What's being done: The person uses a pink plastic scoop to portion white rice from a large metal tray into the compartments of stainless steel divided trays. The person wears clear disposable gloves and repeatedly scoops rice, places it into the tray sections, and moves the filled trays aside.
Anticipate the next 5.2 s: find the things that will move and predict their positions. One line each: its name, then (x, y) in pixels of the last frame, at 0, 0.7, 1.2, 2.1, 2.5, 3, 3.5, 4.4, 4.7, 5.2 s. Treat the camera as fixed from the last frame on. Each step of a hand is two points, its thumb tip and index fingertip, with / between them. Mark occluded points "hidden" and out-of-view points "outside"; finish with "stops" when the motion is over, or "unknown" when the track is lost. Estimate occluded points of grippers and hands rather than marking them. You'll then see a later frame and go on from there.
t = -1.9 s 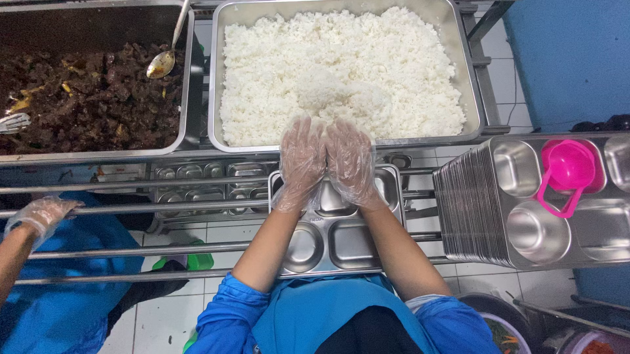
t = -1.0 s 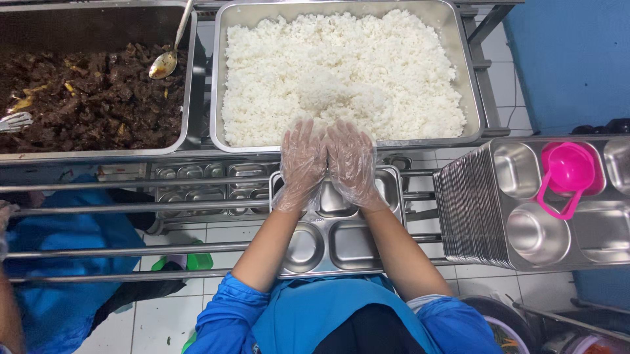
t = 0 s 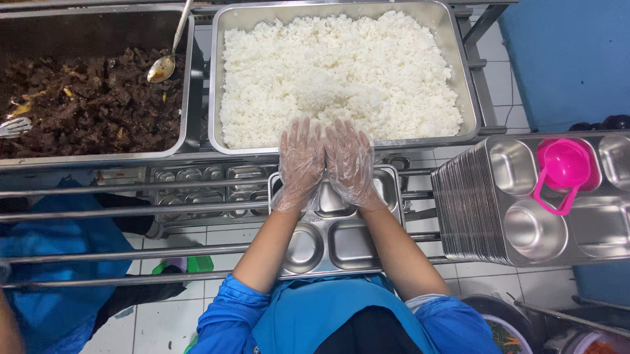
pink plastic scoop: (565, 168) (565, 168) (578, 132) (313, 127) (346, 124) (325, 93) (326, 87) (334, 85) (334, 90) (336, 98)
molded white rice portion: hidden hidden hidden hidden (328, 126) (327, 105) (326, 80) (330, 85) (335, 87) (335, 95)
left hand: (321, 146)/(317, 125) (323, 150)/(314, 126) (318, 144)/(298, 124) (337, 151)/(292, 115) (344, 152)/(287, 107) (338, 58)/(339, 52) (316, 46)/(308, 27) (311, 52)/(340, 55) (327, 67)/(333, 47) (339, 46)/(344, 80)
right hand: (329, 149)/(330, 129) (591, 166)/(591, 185) (591, 153)/(593, 157) (309, 143)/(308, 117) (322, 108)/(321, 113) (321, 69)/(308, 65) (334, 61)/(317, 66) (339, 65)/(326, 73) (371, 63)/(322, 72) (355, 70)/(327, 84)

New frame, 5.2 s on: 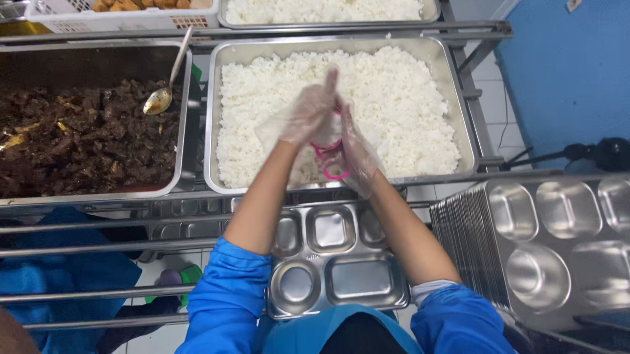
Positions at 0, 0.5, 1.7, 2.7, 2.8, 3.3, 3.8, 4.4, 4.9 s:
pink plastic scoop: (330, 133) (349, 160) (356, 96) (339, 117) (326, 117) (321, 107) (320, 106) (322, 118) (326, 101)
steel divided tray: (335, 258) (335, 258) (299, 251) (25, 270) stops
molded white rice portion: (330, 129) (348, 164) (334, 279) hidden hidden (42, 292) stops
molded white rice portion: hidden hidden hidden (322, 109) (310, 108) (317, 99) (319, 99) (323, 96) (327, 94)
left hand: (333, 80)/(338, 111) (307, 129)/(302, 105) (228, 239)/(233, 239) (292, 188)/(268, 136) (328, 129)/(281, 72) (261, 68)/(270, 60) (314, 68)/(308, 52) (342, 80)/(337, 80) (326, 75)/(338, 75)
right hand: (349, 106)/(321, 117) (372, 164)/(340, 164) (344, 109)/(354, 90) (339, 82)/(321, 91) (333, 87)/(312, 93) (321, 93)/(318, 92) (335, 89)/(318, 91) (348, 91)/(320, 85) (330, 91)/(322, 90)

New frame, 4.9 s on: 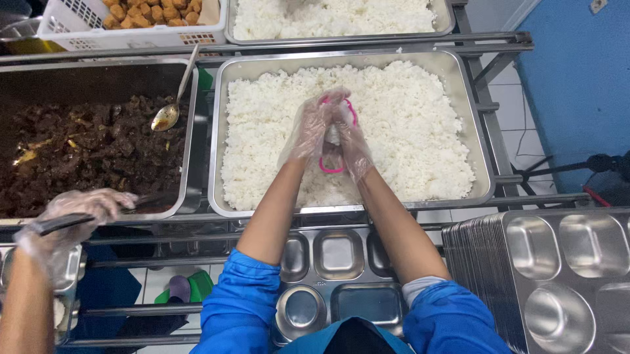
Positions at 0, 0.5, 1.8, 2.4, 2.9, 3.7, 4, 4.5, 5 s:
pink plastic scoop: (335, 124) (339, 145) (438, 242) (316, 144) (342, 183) (321, 136) (314, 126) (320, 128) (325, 136)
steel divided tray: (342, 283) (342, 283) (335, 288) (255, 274) (198, 296) (17, 300) stops
molded white rice portion: (336, 120) hidden (366, 315) (292, 300) (224, 319) (17, 323) stops
molded white rice portion: hidden hidden hidden hidden (334, 187) (318, 142) (311, 122) (317, 125) (319, 123)
left hand: (334, 101)/(347, 99) (340, 108)/(332, 98) (262, 272)/(269, 276) (181, 268)/(184, 273) (143, 277)/(146, 295) (299, 96)/(286, 77) (260, 97)/(265, 86) (301, 102)/(298, 82) (331, 106)/(323, 111)
right hand: (338, 115)/(330, 113) (352, 110)/(323, 108) (420, 260)/(438, 224) (307, 149)/(312, 138) (320, 168)/(318, 164) (312, 122)/(311, 109) (331, 100)/(304, 113) (321, 111)/(313, 109) (344, 104)/(312, 100)

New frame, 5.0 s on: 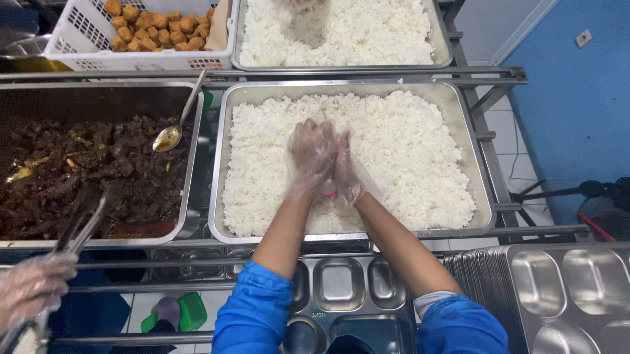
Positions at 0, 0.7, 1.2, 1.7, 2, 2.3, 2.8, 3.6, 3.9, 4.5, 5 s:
pink plastic scoop: (328, 162) (328, 150) (335, 168) (342, 179) (354, 230) (377, 336) (442, 229) (366, 202) (370, 180) (326, 157) (331, 146)
steel divided tray: (342, 312) (342, 312) (342, 312) (342, 312) (342, 312) (342, 312) (342, 315) (193, 321) (188, 317) stops
molded white rice portion: (321, 149) (325, 147) (333, 164) (341, 181) (354, 230) (363, 275) (378, 348) (225, 351) (213, 343) stops
molded white rice portion: hidden hidden hidden hidden hidden hidden hidden hidden (359, 186) (343, 164) (330, 145)
left hand: (334, 133)/(325, 137) (312, 124)/(327, 122) (330, 144)/(320, 130) (339, 137)/(328, 163) (318, 194)/(333, 184) (273, 299)/(268, 292) (277, 298)/(280, 305) (127, 305)/(131, 321) (160, 300)/(141, 300) (348, 132)/(347, 107) (322, 130)/(326, 116)
right hand: (347, 131)/(315, 125) (330, 135)/(325, 134) (351, 141)/(313, 139) (351, 166)/(340, 161) (381, 226)/(344, 226) outside/(376, 343) (429, 238)/(463, 213) (345, 216)/(350, 206) (354, 167)/(352, 166) (331, 128)/(318, 125) (335, 133)/(327, 129)

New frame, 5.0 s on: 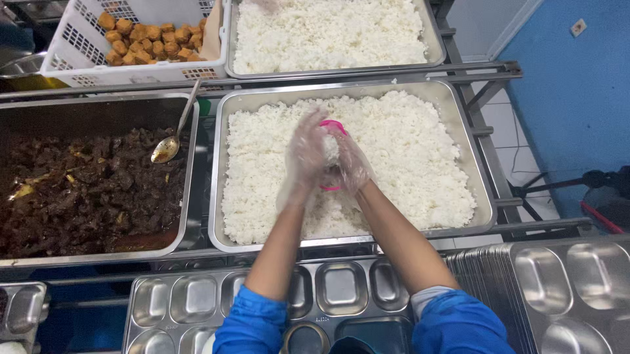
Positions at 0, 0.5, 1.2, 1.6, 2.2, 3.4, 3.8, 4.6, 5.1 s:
pink plastic scoop: (331, 148) (331, 146) (334, 166) (326, 155) (322, 152) (380, 349) (399, 195) (330, 199) (346, 170)
steel divided tray: (345, 315) (345, 315) (345, 315) (345, 315) (345, 315) (345, 315) (345, 330) (194, 335) (68, 329)
molded white rice portion: (329, 148) (327, 143) (324, 153) (323, 159) (315, 162) hidden outside outside (97, 344)
left hand: (319, 133)/(323, 118) (312, 114)/(314, 96) (335, 132)/(334, 131) (333, 124)/(337, 121) (293, 120)/(314, 133) (272, 312)/(270, 308) (281, 310)/(279, 337) (132, 314)/(147, 321) (255, 259)/(242, 236)
right hand: (334, 135)/(326, 130) (328, 138)/(325, 128) (347, 128)/(318, 124) (342, 133)/(322, 130) (317, 144)/(316, 135) outside/(385, 326) (399, 201)/(406, 180) (316, 215)/(330, 208) (333, 138)/(319, 153)

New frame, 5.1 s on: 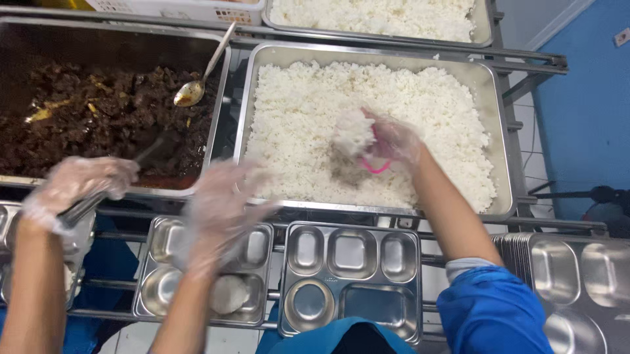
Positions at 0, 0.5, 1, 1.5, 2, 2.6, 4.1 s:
pink plastic scoop: (366, 144) (351, 123) (353, 127) (355, 117) (350, 116) (350, 112) (351, 136)
molded white rice portion: (353, 134) (352, 118) (353, 114) (353, 110) (353, 108) (354, 111) (352, 134)
left hand: (275, 208)/(265, 186) (353, 77)/(358, 58) (364, 103)/(366, 92) (340, 79)/(337, 60) (355, 84)/(358, 71) (355, 86)/(359, 84) (360, 77)/(344, 108)
right hand: (360, 110)/(342, 123) (352, 101)/(340, 102) (363, 96)/(345, 97) (356, 102)/(359, 97) (374, 96)/(346, 101) (366, 90)/(352, 87) (360, 127)/(364, 115)

